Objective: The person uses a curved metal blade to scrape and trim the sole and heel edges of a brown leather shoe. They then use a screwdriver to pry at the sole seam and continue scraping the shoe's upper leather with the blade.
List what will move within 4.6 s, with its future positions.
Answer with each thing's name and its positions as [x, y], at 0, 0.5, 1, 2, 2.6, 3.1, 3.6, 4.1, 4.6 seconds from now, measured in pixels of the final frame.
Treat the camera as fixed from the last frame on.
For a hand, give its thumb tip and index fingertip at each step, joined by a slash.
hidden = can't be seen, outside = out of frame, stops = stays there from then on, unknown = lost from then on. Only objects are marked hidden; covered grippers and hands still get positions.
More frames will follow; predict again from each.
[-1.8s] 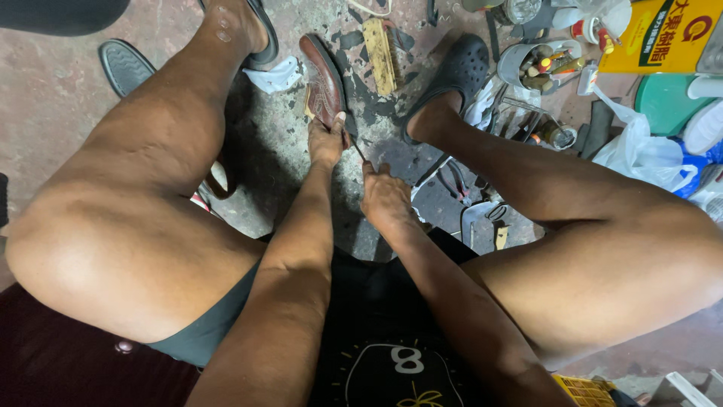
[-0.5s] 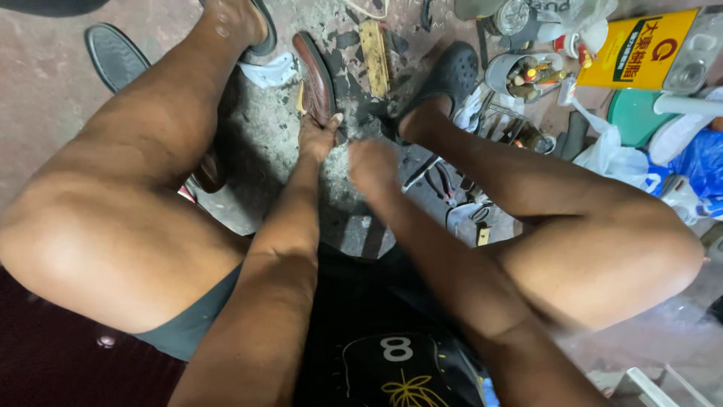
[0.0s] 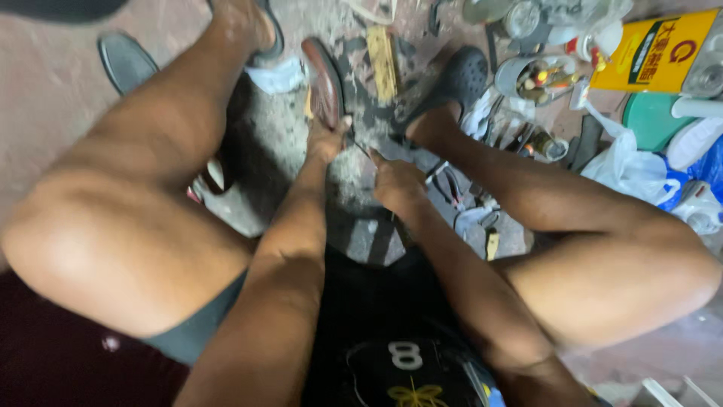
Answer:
brown leather brogue shoe: [325, 86] [325, 86] [324, 85] [326, 85] [326, 85] [326, 86] [346, 17] outside outside
yellow and black screwdriver: [372, 159] [365, 165] [359, 160] [368, 167] [362, 160] [378, 170] [448, 191] [570, 335] outside
left hand: [359, 111]/[317, 104] [358, 112]/[319, 103] [356, 111]/[312, 107] [357, 112]/[315, 106] [360, 114]/[317, 108] [353, 115]/[331, 117] [347, 36]/[357, 50] outside outside
right hand: [372, 180]/[364, 142] [371, 187]/[363, 154] [356, 170]/[357, 148] [371, 181]/[368, 160] [357, 181]/[361, 176] [372, 168]/[366, 153] [447, 206]/[440, 170] [538, 353]/[565, 304] [633, 266]/[686, 193]

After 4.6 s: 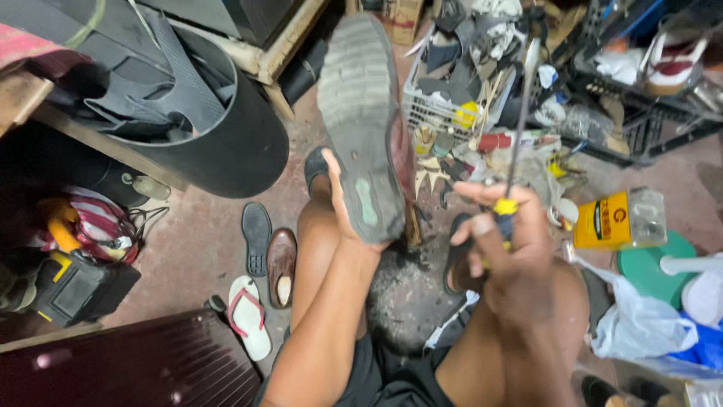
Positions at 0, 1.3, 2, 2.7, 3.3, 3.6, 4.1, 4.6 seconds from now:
brown leather brogue shoe: [364, 130] [507, 188] [441, 189] [399, 217] [434, 205] [441, 211] [424, 207] [357, 181]
yellow and black screwdriver: [508, 190] [622, 160] [519, 177] [573, 169] [546, 173] [552, 175] [536, 182] [506, 188]
left hand: [327, 154]/[371, 129] [446, 199]/[461, 201] [425, 233]/[458, 176] [469, 242]/[479, 199] [455, 234]/[462, 185] [416, 204]/[440, 189] [390, 191]/[422, 184] [302, 182]/[335, 135]
right hand: [479, 220]/[488, 198] [554, 217]/[561, 160] [518, 210]/[509, 188] [530, 200]/[538, 189] [523, 199]/[522, 189] [512, 201]/[523, 187] [508, 206]/[507, 194] [492, 213]/[491, 203]

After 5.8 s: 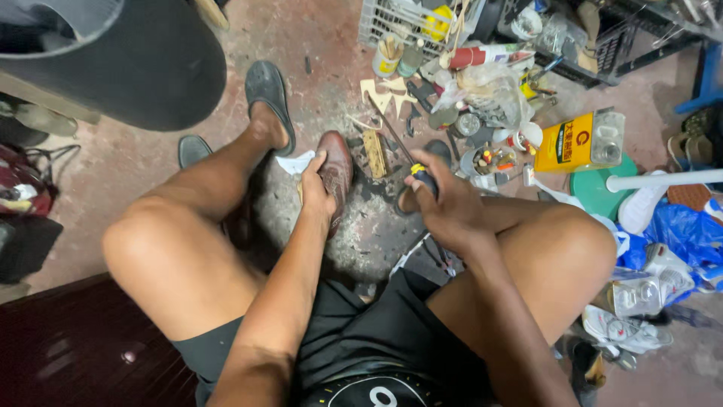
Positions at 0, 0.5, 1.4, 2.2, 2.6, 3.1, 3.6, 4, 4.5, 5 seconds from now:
brown leather brogue shoe: [333, 175] [336, 208] [334, 217] [378, 163] [390, 201] [413, 222] [409, 179] [374, 180] [419, 218] [415, 213]
yellow and black screwdriver: [413, 164] [378, 212] [373, 208] [381, 273] [381, 273] hidden hidden hidden hidden hidden
curved metal blade: hidden [460, 291] [460, 291] [460, 291] [460, 291] [460, 291] [442, 301] [438, 294] [489, 250] [447, 237]
left hand: [321, 145]/[327, 144] [338, 194]/[335, 197] [339, 204]/[330, 212] [339, 137]/[370, 139] [346, 188]/[369, 180] [365, 194]/[418, 150] [375, 147]/[399, 110] [326, 167]/[340, 159] [378, 215]/[404, 187] [390, 211]/[414, 182]
right hand: [413, 184]/[416, 153] [376, 224]/[375, 214] [369, 232]/[366, 223] [429, 161]/[409, 142] [431, 221]/[406, 193] [561, 306]/[552, 291] [453, 289]/[481, 291] [443, 285]/[455, 289] [474, 255]/[470, 252] [453, 227]/[463, 192]

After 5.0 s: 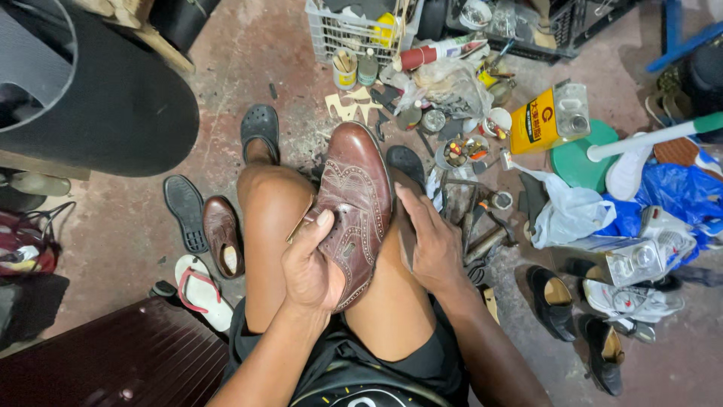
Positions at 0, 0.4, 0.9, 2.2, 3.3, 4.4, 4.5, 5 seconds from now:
brown leather brogue shoe: [352, 213] [353, 208] [356, 212] [361, 213] [362, 212] [358, 219] [344, 222] [336, 239]
curved metal blade: [407, 232] [398, 232] [399, 212] [405, 207] [406, 224] [423, 190] [450, 188] [464, 196]
left hand: [324, 214]/[350, 183] [333, 217]/[355, 185] [344, 219]/[358, 188] [341, 220]/[356, 187] [344, 225]/[355, 189] [337, 225]/[346, 199] [307, 218]/[320, 197] [276, 241]/[308, 219]
right hand: [404, 221]/[403, 185] [419, 224]/[401, 183] [417, 214]/[401, 163] [405, 208]/[403, 171] [430, 228]/[406, 180] [410, 192]/[402, 175] [420, 200]/[403, 187] [438, 208]/[432, 189]

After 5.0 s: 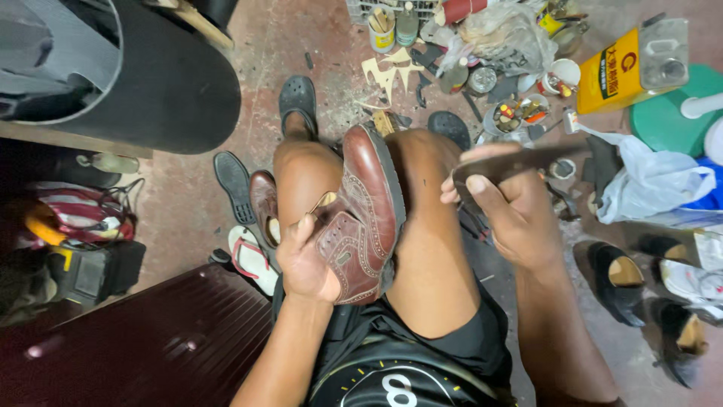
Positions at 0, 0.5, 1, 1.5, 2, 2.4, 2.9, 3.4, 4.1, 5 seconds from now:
brown leather brogue shoe: [364, 215] [373, 208] [358, 207] [359, 201] [358, 200] [356, 199] [358, 201] [356, 201] [354, 202] [360, 206]
curved metal blade: [511, 165] [455, 190] [431, 195] [408, 211] [405, 201] [400, 183] [400, 200] [398, 181] [397, 184] [400, 193]
left hand: [301, 217]/[335, 194] [358, 237]/[376, 184] [313, 210]/[347, 177] [309, 205]/[353, 180] [320, 211]/[353, 177] [320, 209]/[350, 174] [325, 211]/[356, 177] [319, 208]/[352, 175] [321, 214]/[350, 178] [327, 219]/[354, 181]
right hand: [476, 180]/[471, 158] [443, 191]/[437, 163] [429, 199]/[417, 161] [436, 215]/[404, 159] [431, 209]/[403, 149] [423, 200]/[405, 142] [427, 205]/[404, 149] [422, 200]/[402, 147] [419, 198]/[397, 142] [422, 198]/[398, 142]

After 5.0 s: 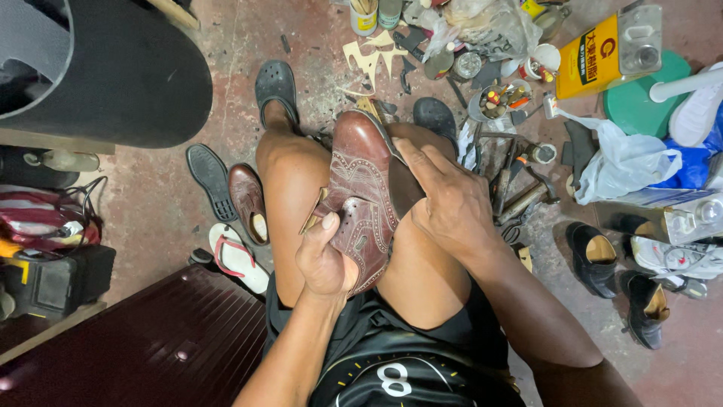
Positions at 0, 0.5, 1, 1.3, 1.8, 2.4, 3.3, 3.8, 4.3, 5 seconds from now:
brown leather brogue shoe: [363, 201] [359, 198] [367, 204] [364, 209] [374, 212] [370, 205] [374, 209] [369, 210] stops
curved metal blade: [404, 187] [394, 164] [442, 160] [465, 172] [460, 175] [416, 203] [419, 210] [413, 193] [409, 204] [396, 173]
left hand: [330, 218]/[354, 175] [327, 216]/[354, 172] [314, 211]/[346, 178] [302, 218]/[336, 191] [320, 235]/[363, 191] [321, 221]/[364, 183] [338, 237]/[368, 186] [340, 236]/[363, 186] [334, 235]/[365, 187] [329, 229]/[362, 182]
right hand: [426, 191]/[403, 133] [411, 180]/[395, 126] [413, 168]/[405, 146] [415, 182]/[401, 164] [420, 178]/[414, 156] [424, 184]/[414, 144] [433, 202]/[416, 151] [434, 195]/[411, 144] [418, 200]/[410, 148] [411, 191]/[401, 149]

